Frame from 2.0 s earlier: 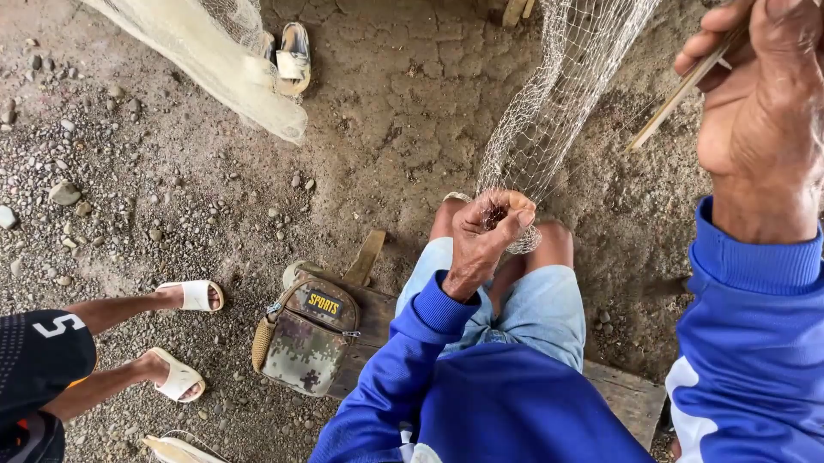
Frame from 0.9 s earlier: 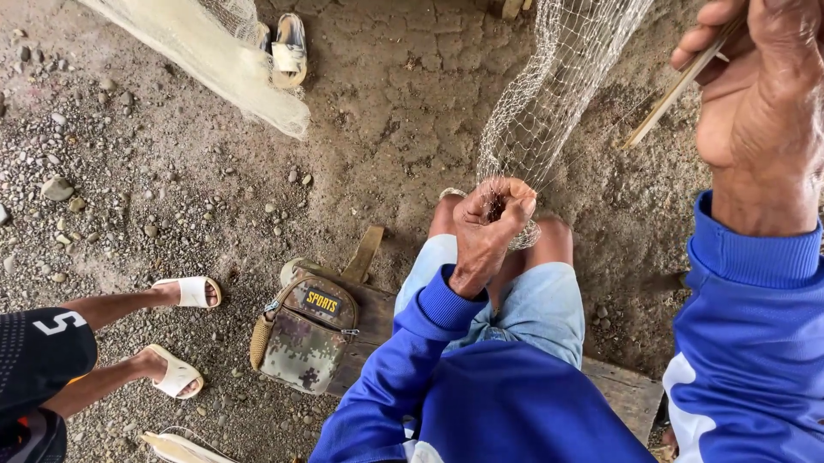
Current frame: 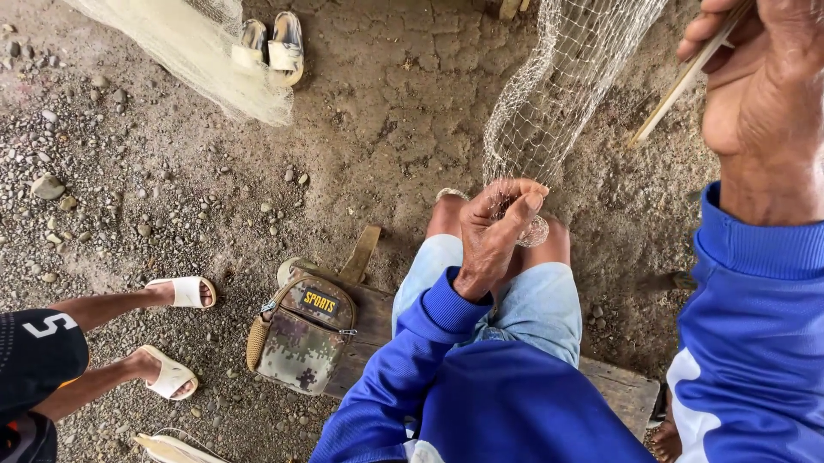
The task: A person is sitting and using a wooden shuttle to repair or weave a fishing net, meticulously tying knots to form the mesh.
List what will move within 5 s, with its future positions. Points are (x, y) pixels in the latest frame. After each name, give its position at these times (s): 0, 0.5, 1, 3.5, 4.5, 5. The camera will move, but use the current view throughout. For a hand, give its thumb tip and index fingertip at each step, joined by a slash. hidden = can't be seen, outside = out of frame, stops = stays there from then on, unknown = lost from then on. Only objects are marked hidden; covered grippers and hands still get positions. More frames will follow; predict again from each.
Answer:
wooden netting shuttle: (695, 69) hidden hidden (658, 343) (704, 309) (607, 296)
white open-mesh fishing net: (560, 95) (567, 100) (576, 99) (574, 92) (577, 100) (520, 80)
left hand: (536, 198)/(537, 190) (547, 208)/(547, 211) (549, 215)/(551, 210) (546, 212)/(545, 198) (541, 211)/(540, 220) (512, 161)/(513, 154)

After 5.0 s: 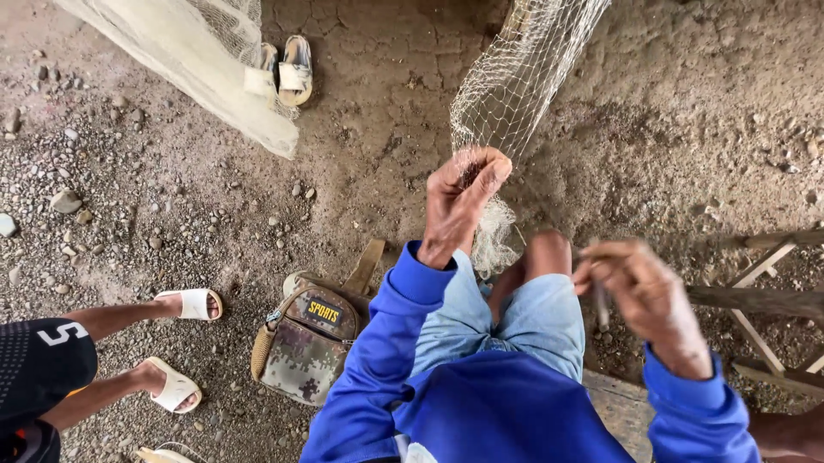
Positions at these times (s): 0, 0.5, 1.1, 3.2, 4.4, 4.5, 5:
wooden netting shuttle: (601, 298) (536, 227) (660, 198) (709, 215) (600, 342) (595, 344) (451, 343)
white open-mesh fishing net: (511, 93) (497, 93) (477, 89) (505, 91) (565, 123) (560, 121) (554, 117)
left hand: (505, 168)/(507, 162) (484, 177)/(484, 170) (452, 189)/(461, 185) (471, 200)/(477, 199) (543, 239)/(545, 225) (539, 239)/(539, 228) (530, 240)/(529, 228)
right hand: (613, 266)/(595, 250) (550, 247)/(533, 221) (682, 194)/(673, 190) (737, 192)/(769, 233) (595, 357)/(586, 325) (591, 365)/(583, 335) (463, 363)/(440, 328)

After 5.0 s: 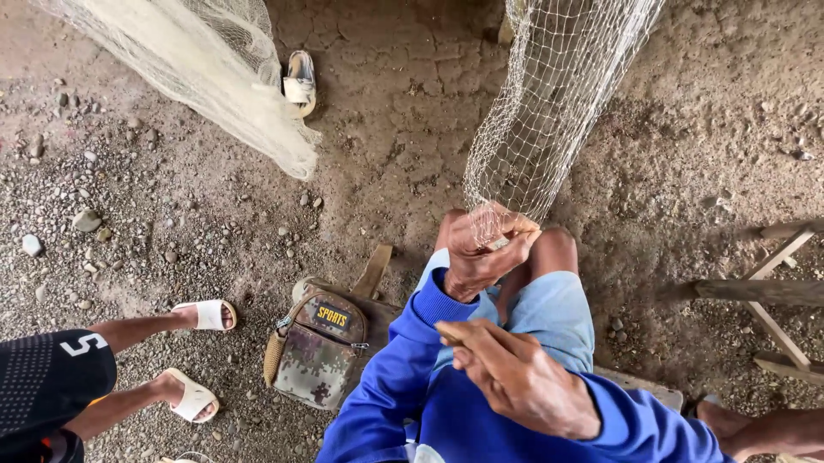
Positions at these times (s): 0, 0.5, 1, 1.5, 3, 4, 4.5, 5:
wooden netting shuttle: (451, 337) (620, 174) (570, 190) (540, 212) (527, 299) (599, 287) (541, 346) hidden
white open-mesh fishing net: (543, 113) (542, 97) (545, 95) (561, 96) (569, 124) (547, 119) (544, 113) (547, 105)
left hand: (527, 235)/(526, 223) (523, 208)/(519, 202) (527, 205)/(523, 205) (547, 207)/(542, 203) (545, 228)/(544, 228) (506, 212)/(523, 209) (503, 223)/(523, 217) (515, 215)/(522, 208)
right hand: (464, 357)/(440, 323) (631, 170)/(633, 164) (583, 189)/(581, 178) (547, 200)/(547, 189) (532, 320)/(528, 295) (604, 315)/(597, 290) (559, 364)/(531, 335) (533, 241)/(508, 252)

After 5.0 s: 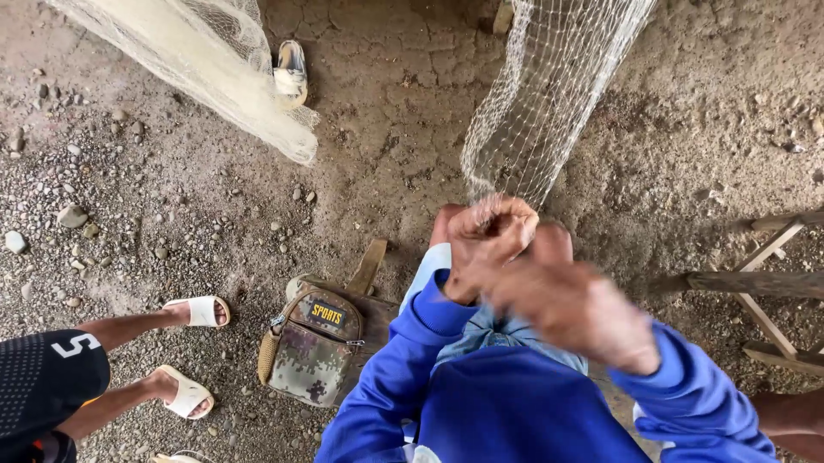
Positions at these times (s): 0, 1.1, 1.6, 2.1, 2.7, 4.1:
wooden netting shuttle: hidden (526, 214) (511, 340) (558, 231) (544, 273) hidden
white open-mesh fishing net: (543, 105) (562, 100) (542, 101) (535, 104) (533, 108) (520, 92)
left hand: (510, 218)/(517, 211) (541, 212)/(538, 205) (529, 212)/(529, 197) (514, 200)/(527, 192) (521, 204)/(533, 195) (514, 201)/(509, 188)
right hand: (529, 247)/(504, 259) (539, 221)/(536, 207) (524, 312)/(507, 320) (561, 245)/(561, 235) (542, 252)/(541, 255) unknown

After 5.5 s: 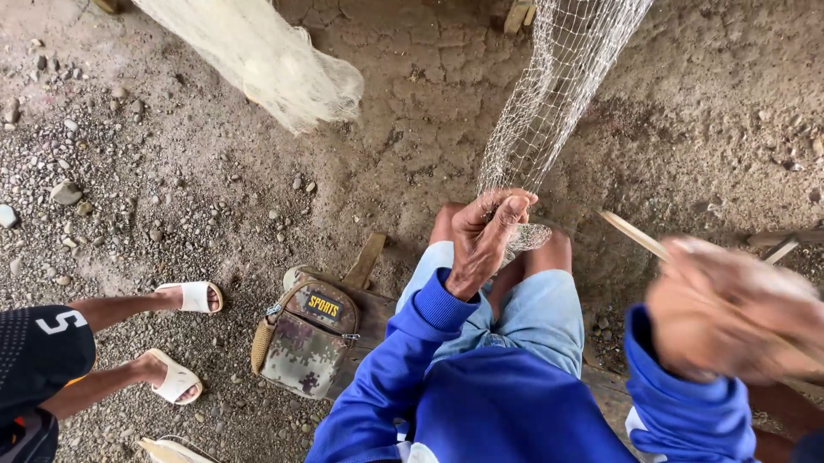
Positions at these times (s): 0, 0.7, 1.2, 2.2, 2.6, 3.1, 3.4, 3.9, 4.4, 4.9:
wooden netting shuttle: (702, 283) (613, 218) (604, 207) (607, 225) (767, 196) (740, 164) (698, 137) (695, 124) (750, 287) (505, 416)
white open-mesh fishing net: (547, 103) (546, 104) (550, 104) (533, 101) (539, 101) (537, 104) (557, 107) (557, 105) (522, 101) (570, 110)
left hand: (522, 199)/(530, 193) (536, 230)/(530, 202) (528, 215)/(527, 211) (513, 206)/(517, 204) (510, 211)/(521, 197) (519, 214)/(517, 205) (528, 218)/(530, 222) (530, 219)/(531, 223) (500, 201)/(502, 200) (543, 233)/(537, 224)
right hand: (574, 244)/(577, 238) (569, 219)/(565, 213) (574, 197)/(564, 198) (590, 241)/(576, 209) (813, 91)/(794, 90) (783, 50)/(743, 53) (708, 36)/(685, 36) (705, 22)/(689, 25) (773, 213)/(791, 212) (483, 396)/(453, 371)

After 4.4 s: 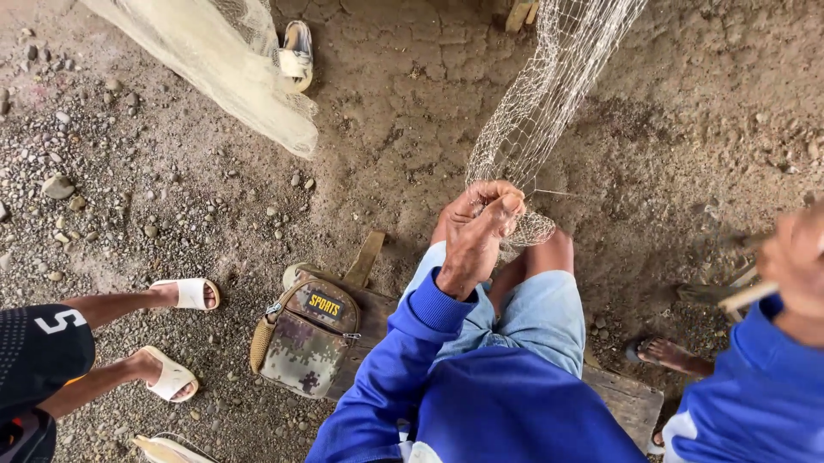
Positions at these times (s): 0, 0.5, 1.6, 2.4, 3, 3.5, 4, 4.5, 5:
wooden netting shuttle: (762, 291) (518, 419) (621, 243) (744, 390) (695, 316) (643, 237) (699, 127) (680, 84) (583, 258)
white open-mesh fishing net: (541, 98) (589, 108) (580, 103) (575, 93) (568, 98) (481, 77) (533, 73) (540, 76) (526, 81)
left hand: (514, 200)/(515, 198) (556, 233)/(551, 224) (534, 208)/(541, 215) (550, 209)/(548, 195) (554, 208)/(553, 198) (473, 169)/(485, 164) (494, 194)/(513, 194) (497, 196)/(508, 199) (479, 192)/(486, 193)
right hand: (789, 217)/(807, 217) (496, 398)/(466, 373) (581, 218)/(588, 215) outside unknown

